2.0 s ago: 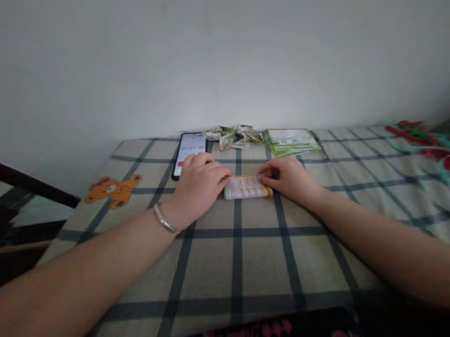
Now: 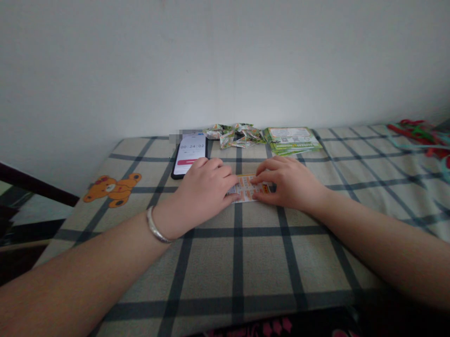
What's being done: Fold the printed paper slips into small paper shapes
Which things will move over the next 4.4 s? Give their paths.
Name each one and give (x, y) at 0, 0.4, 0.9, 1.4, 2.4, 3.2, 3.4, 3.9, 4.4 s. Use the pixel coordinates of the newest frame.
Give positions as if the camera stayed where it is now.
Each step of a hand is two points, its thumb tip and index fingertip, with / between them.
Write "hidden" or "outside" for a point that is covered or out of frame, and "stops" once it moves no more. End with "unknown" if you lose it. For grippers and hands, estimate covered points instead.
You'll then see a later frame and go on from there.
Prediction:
left hand: (238, 196)/(235, 184) (235, 189)/(231, 189) (238, 193)/(236, 184) (242, 197)/(246, 202) (241, 202)/(246, 205) (228, 200)/(233, 211) (227, 200)/(232, 212) (221, 199)/(224, 214) (225, 202)/(230, 209)
right hand: (255, 194)/(253, 185) (251, 194)/(253, 184) (251, 196)/(254, 184) (251, 196)/(254, 182) (257, 206)/(252, 206) (266, 206)/(263, 210) (270, 205)/(266, 209) (276, 205)/(272, 208) (282, 202)/(276, 206)

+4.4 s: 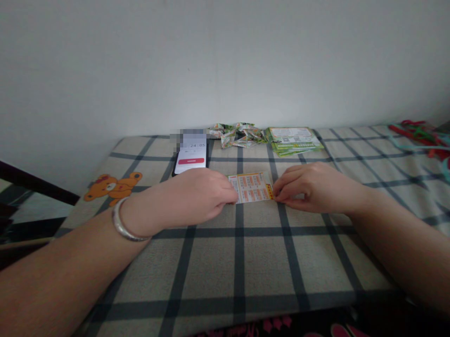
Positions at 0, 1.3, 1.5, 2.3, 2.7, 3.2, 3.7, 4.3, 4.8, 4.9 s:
printed paper slip: (250, 188) (254, 184) (253, 183) (253, 179) (256, 179) (257, 179) (254, 181) (254, 183) (256, 186) (256, 189)
left hand: (224, 201)/(230, 208) (238, 198)/(240, 197) (238, 196)/(243, 195) (238, 194)/(245, 191) (239, 197)/(242, 194) (242, 203)/(251, 196) (246, 203)/(245, 201) (245, 197)/(242, 199) (240, 198)/(248, 197) (237, 197)/(246, 195)
right hand: (285, 201)/(279, 205) (275, 195)/(275, 196) (273, 193)/(273, 193) (273, 192)/(269, 192) (270, 196)/(272, 194) (265, 198)/(270, 196) (257, 205)/(259, 203) (265, 208)/(262, 198) (275, 202)/(269, 202) (277, 205)/(271, 204)

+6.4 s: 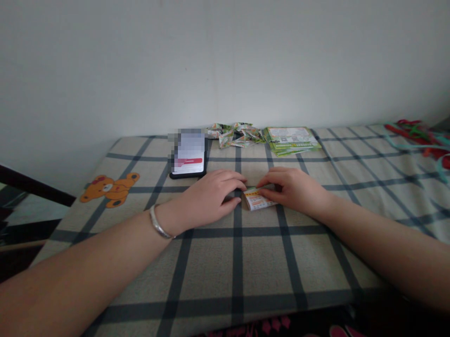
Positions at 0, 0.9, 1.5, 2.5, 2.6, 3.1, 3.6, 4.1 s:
printed paper slip: (259, 199) (258, 202) (259, 205) (259, 203) (259, 202) (258, 188) (256, 185) (253, 186)
left hand: (239, 198)/(246, 191) (241, 197)/(244, 195) (242, 198)/(245, 199) (247, 205)/(247, 193) (244, 201)/(247, 188) (244, 192)/(244, 170) (246, 186)/(246, 171) (243, 182)/(244, 173)
right hand: (261, 191)/(258, 190) (260, 191)/(263, 192) (259, 191)/(259, 192) (258, 187)/(259, 187) (259, 185)/(260, 186) (263, 174)/(263, 177) (263, 176)/(264, 177) (260, 178)/(262, 176)

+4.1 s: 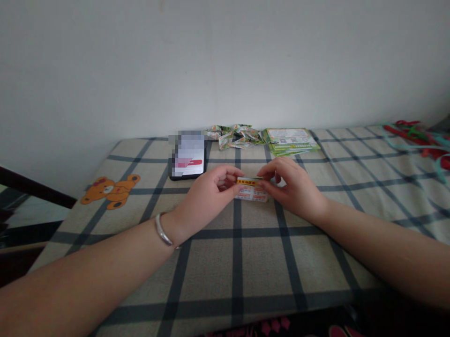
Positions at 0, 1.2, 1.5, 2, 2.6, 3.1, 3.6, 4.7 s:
printed paper slip: (252, 189) (249, 187) (249, 187) (250, 188) (249, 186) (249, 180) (247, 175) (248, 185)
left hand: (243, 186)/(243, 177) (239, 180)/(239, 174) (239, 181)/(236, 175) (240, 183)/(235, 182) (239, 181)/(236, 173) (237, 183)/(232, 170) (239, 186)/(237, 173) (241, 188)/(237, 179)
right hand: (259, 182)/(261, 180) (256, 184)/(263, 176) (257, 184)/(263, 177) (258, 184)/(264, 181) (257, 182)/(264, 179) (261, 179)/(258, 172) (264, 188)/(262, 190) (255, 209)/(245, 206)

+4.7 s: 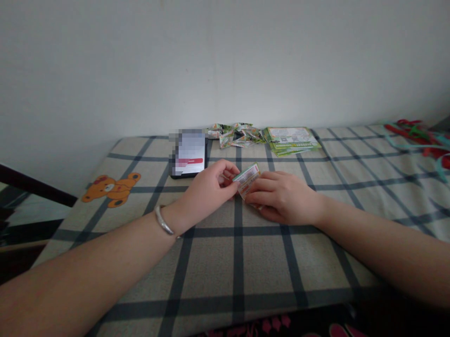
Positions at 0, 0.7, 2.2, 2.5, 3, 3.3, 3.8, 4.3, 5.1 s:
left hand: (242, 184)/(238, 175) (242, 182)/(238, 175) (246, 189)/(246, 180) (242, 183)/(241, 177) (240, 180)/(236, 179) (239, 181)/(237, 179) (238, 180)/(234, 178) (237, 180)/(232, 180) (236, 183)/(234, 185)
right hand: (256, 206)/(246, 203) (262, 203)/(251, 202) (255, 185)/(266, 179) (256, 184)/(261, 177) (257, 182)/(261, 175) (257, 180)/(261, 176) (259, 183)/(259, 175) (260, 180)/(259, 178) (257, 181)/(257, 181)

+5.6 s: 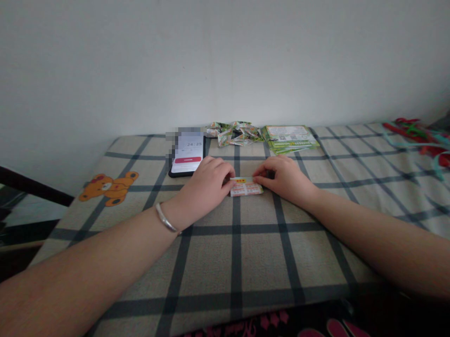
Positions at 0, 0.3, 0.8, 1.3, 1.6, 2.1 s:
left hand: (234, 181)/(232, 180) (236, 182)/(234, 184) (229, 188)/(235, 189) (224, 192)/(233, 192) (218, 202)/(232, 198) (218, 203)/(231, 200)
right hand: (254, 179)/(255, 179) (255, 179)/(255, 178) (257, 175)/(256, 177) (251, 200)/(239, 195) stops

